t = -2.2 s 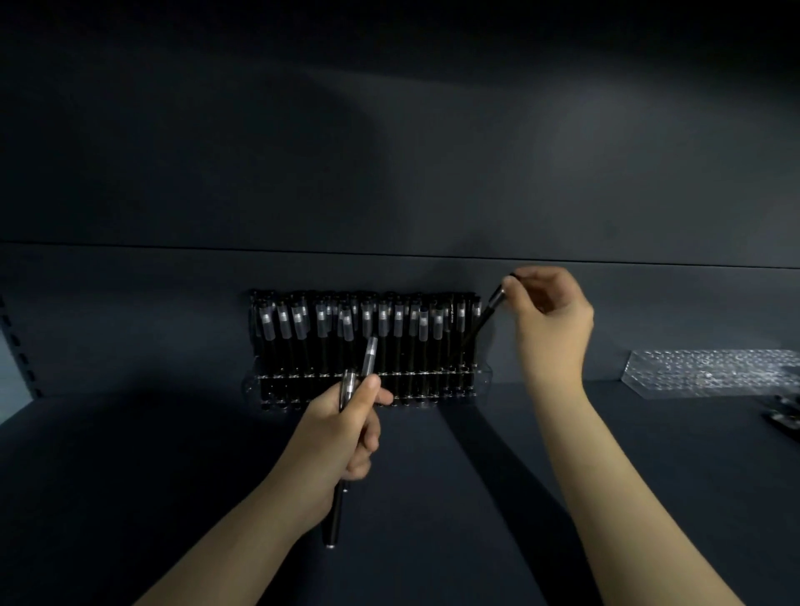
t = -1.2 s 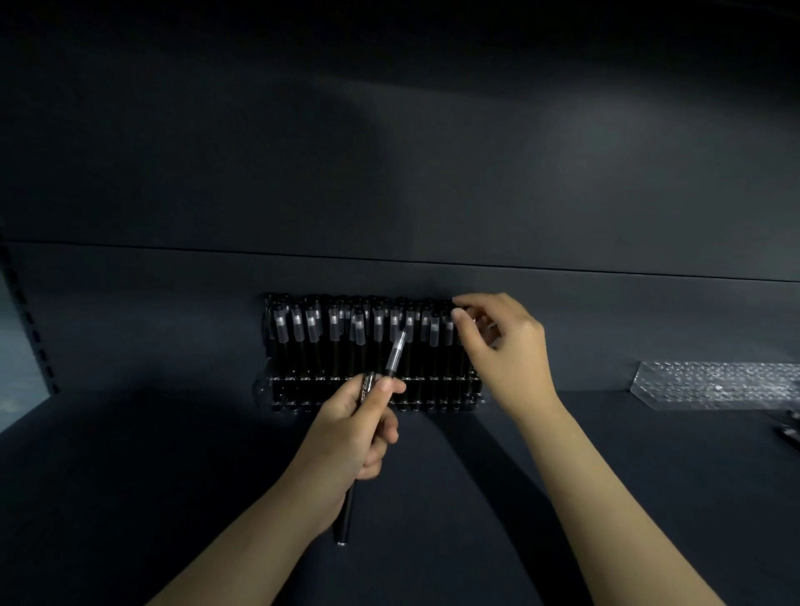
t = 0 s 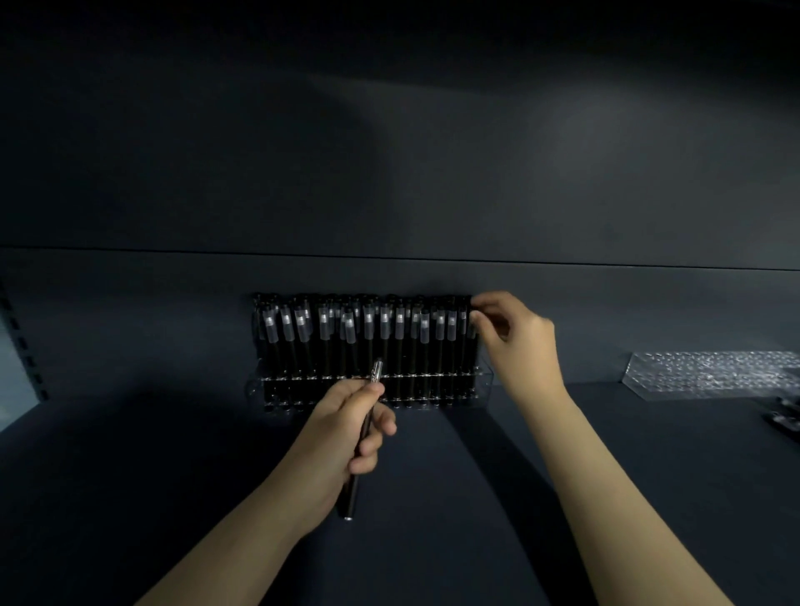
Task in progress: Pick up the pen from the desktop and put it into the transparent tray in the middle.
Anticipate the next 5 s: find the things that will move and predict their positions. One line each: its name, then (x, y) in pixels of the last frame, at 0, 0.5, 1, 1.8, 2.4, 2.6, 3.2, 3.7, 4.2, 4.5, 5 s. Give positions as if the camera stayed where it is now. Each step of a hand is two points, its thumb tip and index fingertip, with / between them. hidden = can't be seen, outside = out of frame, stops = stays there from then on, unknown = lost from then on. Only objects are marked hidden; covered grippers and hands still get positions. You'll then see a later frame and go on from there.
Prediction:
black pen with frosted clip: (362, 441) (366, 418) (496, 325) (488, 336) (478, 354) (478, 354) hidden hidden hidden hidden hidden
bunch of black gel pens: hidden hidden hidden hidden outside outside outside outside (798, 451) (781, 440) (770, 433)
left hand: (379, 383)/(387, 385) (377, 368)/(387, 390) (382, 414)/(374, 375) (384, 424)/(369, 389) (413, 407)/(408, 369) (514, 410)/(497, 379) outside/(768, 433) outside/(759, 408) outside/(738, 391) outside/(754, 400) outside/(748, 398)
right hand: (475, 313)/(473, 300) (402, 343)/(392, 333) (519, 291)/(520, 282) (498, 294)/(499, 283) (513, 350)/(511, 321) (622, 405)/(607, 369) outside outside outside outside outside

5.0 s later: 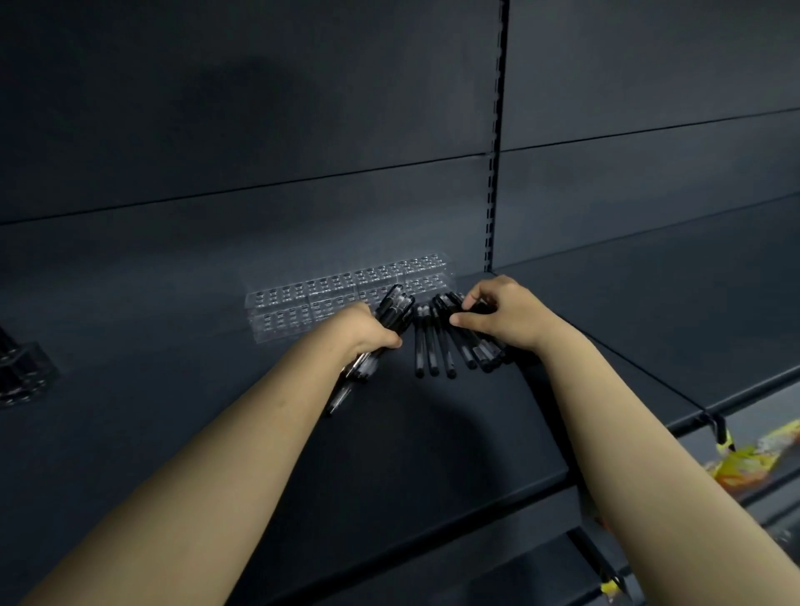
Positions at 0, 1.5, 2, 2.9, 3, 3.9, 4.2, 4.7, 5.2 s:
bunch of black gel pens: (371, 347) (197, 324) (198, 326) (191, 318) (192, 315) (193, 328) (207, 327) (201, 323) (195, 314)
clear gel pen with black cap: hidden (267, 236) (249, 253) (253, 273) stops
clear gel pen with black cap: hidden hidden hidden (226, 324) (227, 322) (273, 240) (272, 240) (256, 266) (248, 265)
left hand: (403, 337)/(367, 315) (213, 284)/(219, 283) (209, 282)/(222, 290) (212, 279)/(227, 285) (212, 277)/(228, 283) (215, 289)/(222, 296) (228, 298)/(236, 294) (221, 294)/(227, 291) (212, 281)/(219, 276)
right hand: (452, 320)/(466, 311) (264, 199)/(269, 181) (235, 214)/(236, 196) (216, 263)/(213, 255) (217, 265)/(212, 254) (287, 192)/(283, 184) (280, 199)/(273, 187) (247, 233)/(248, 225) (212, 242)/(214, 243)

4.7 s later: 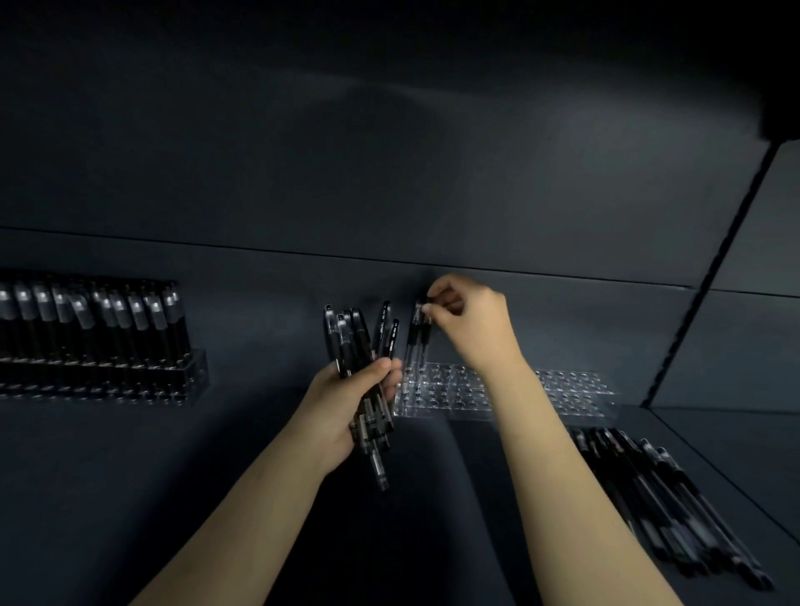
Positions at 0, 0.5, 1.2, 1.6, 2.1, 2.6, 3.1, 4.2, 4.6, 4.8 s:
bunch of black gel pens: (362, 387) (363, 379) (364, 380) (365, 380) (365, 374) (374, 375) (374, 393) (358, 380) (369, 382) (376, 377)
clear gel pen with black cap: hidden (392, 361) (415, 349) (455, 318) (439, 339) stops
clear gel pen with black cap: hidden hidden hidden hidden hidden (410, 355) (471, 319) (449, 337) stops
clear gel pen with black cap: hidden hidden hidden hidden hidden hidden hidden (383, 353) (405, 349) (444, 321)
left hand: (389, 363)/(394, 361) (389, 351)/(392, 344) (396, 354)/(394, 351) (391, 350)/(394, 350) (394, 347)/(395, 352) (409, 352)/(409, 349) (399, 356)/(400, 369) (385, 349)/(388, 349) (403, 345)/(408, 344) (408, 336)/(407, 340)
right hand: (427, 307)/(430, 299) (403, 313)/(400, 312) (445, 284)/(449, 274) (479, 276)/(484, 271) (441, 302)/(446, 301) (416, 294)/(411, 281) (490, 273)/(495, 267) (456, 295)/(450, 301) (426, 295)/(414, 290) (473, 261)/(480, 253)

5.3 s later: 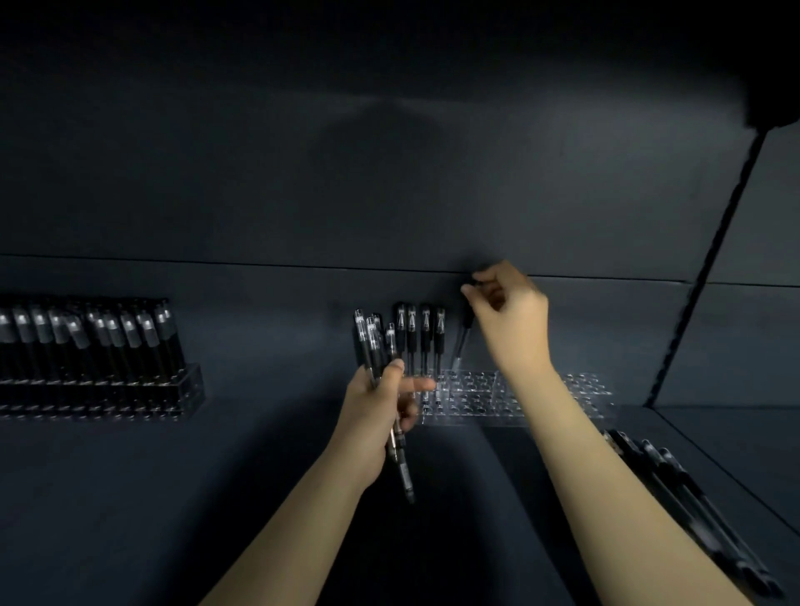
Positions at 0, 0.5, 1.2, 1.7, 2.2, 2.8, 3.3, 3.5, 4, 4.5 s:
bunch of black gel pens: (385, 397) (379, 391) (399, 407) (395, 404) (398, 403) (390, 408) (399, 414) (398, 410) (400, 395) (408, 395)
clear gel pen with black cap: (465, 330) (456, 344) stops
clear gel pen with black cap: hidden (404, 356) (487, 316) (486, 322) (469, 343) stops
clear gel pen with black cap: hidden hidden hidden (417, 365) (419, 369) (435, 351) (500, 325) (492, 333) (482, 344) (482, 344)
left hand: (400, 359)/(402, 370) (409, 350)/(411, 350) (420, 357)/(419, 373) (420, 357)/(420, 370) (423, 363)/(422, 368) (421, 361)/(421, 377) (428, 370)/(428, 384) (424, 367)/(423, 381) (431, 359)/(430, 381) (440, 359)/(446, 378)
right hand: (468, 288)/(477, 284) (420, 309)/(418, 307) (507, 281)/(508, 268) (498, 286)/(497, 273) (472, 317)/(469, 303) (456, 292)/(460, 282) (512, 276)/(521, 276) (489, 296)/(500, 297) (470, 303)/(471, 305) (449, 345)/(439, 336)

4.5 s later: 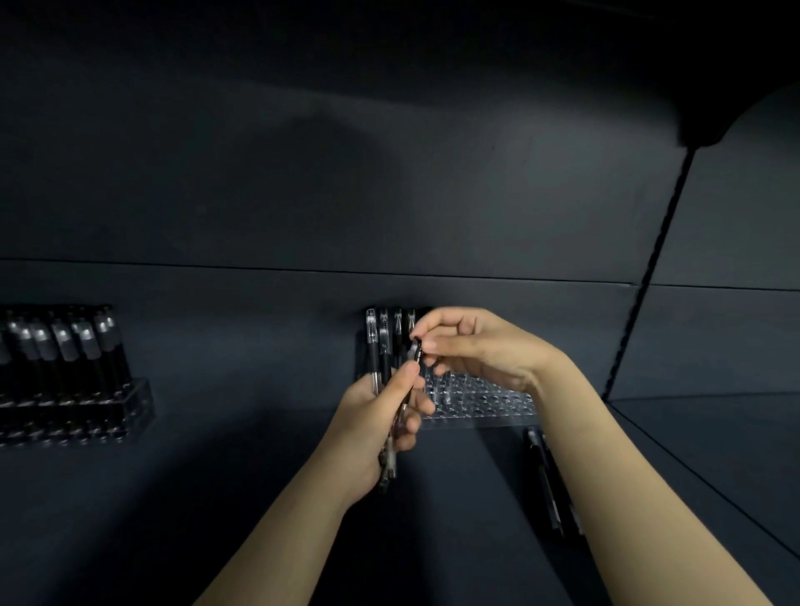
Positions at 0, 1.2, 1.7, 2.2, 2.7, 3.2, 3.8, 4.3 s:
bunch of black gel pens: (384, 400) (408, 395) (389, 394) (388, 389) hidden hidden hidden hidden
clear gel pen with black cap: (405, 394) (487, 329) (469, 345) stops
clear gel pen with black cap: hidden hidden hidden (410, 377) (467, 337) (492, 331) (484, 345) (476, 345)
clear gel pen with black cap: hidden hidden hidden hidden (395, 404) (393, 404) (388, 389) (397, 380)
left hand: (415, 362)/(422, 381) (424, 379)/(437, 403) (401, 369)/(400, 392) (418, 369)/(413, 386) (409, 368)/(426, 388) (401, 369)/(409, 380) (397, 365)/(402, 373) (411, 368)/(414, 378)
right hand: (424, 347)/(414, 339) (497, 281)/(511, 289) (464, 302)/(486, 324) (433, 321)/(422, 321) (499, 294)/(500, 286) (500, 300)/(498, 289) (491, 323)/(490, 314) (471, 301)/(479, 293)

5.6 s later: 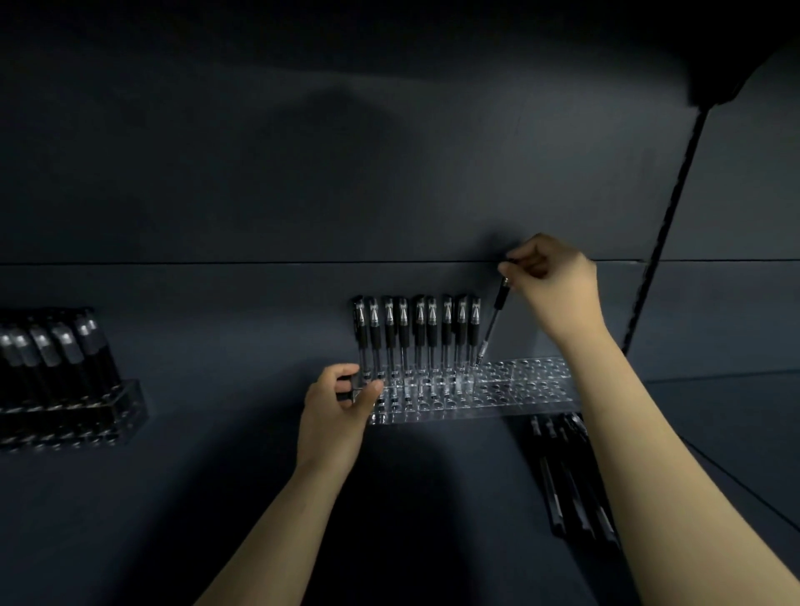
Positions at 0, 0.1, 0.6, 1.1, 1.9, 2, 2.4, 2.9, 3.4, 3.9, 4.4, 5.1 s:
clear gel pen with black cap: (496, 312) (496, 312) (489, 333) (496, 334) stops
bunch of black gel pens: hidden hidden hidden (598, 480) (590, 461) (577, 459) (569, 457) (550, 455) (550, 438) (493, 412) (486, 401) (497, 397)
clear gel pen with black cap: hidden hidden hidden hidden hidden hidden hidden hidden (576, 413) (542, 311) (513, 325) (514, 333)
left hand: (376, 379)/(360, 365) (378, 380)/(362, 366) (378, 380)/(362, 367) (570, 464)/(520, 438) (641, 465)/(549, 450) (622, 464)/(530, 434) (609, 471)/(524, 424) (589, 459)/(519, 428) (577, 421)/(567, 432) (505, 386)/(512, 387) (496, 371)/(504, 373) (508, 367)/(518, 374)
right hand: (506, 264)/(512, 262) (505, 264)/(511, 262) (486, 292)/(491, 302) (606, 427)/(605, 424) (615, 409)/(620, 427) (616, 408)/(622, 428) (621, 408)/(666, 441) (614, 406)/(632, 436) (604, 362)/(604, 359) (553, 282)/(561, 254) (524, 293)/(515, 275) (527, 298)/(516, 283)

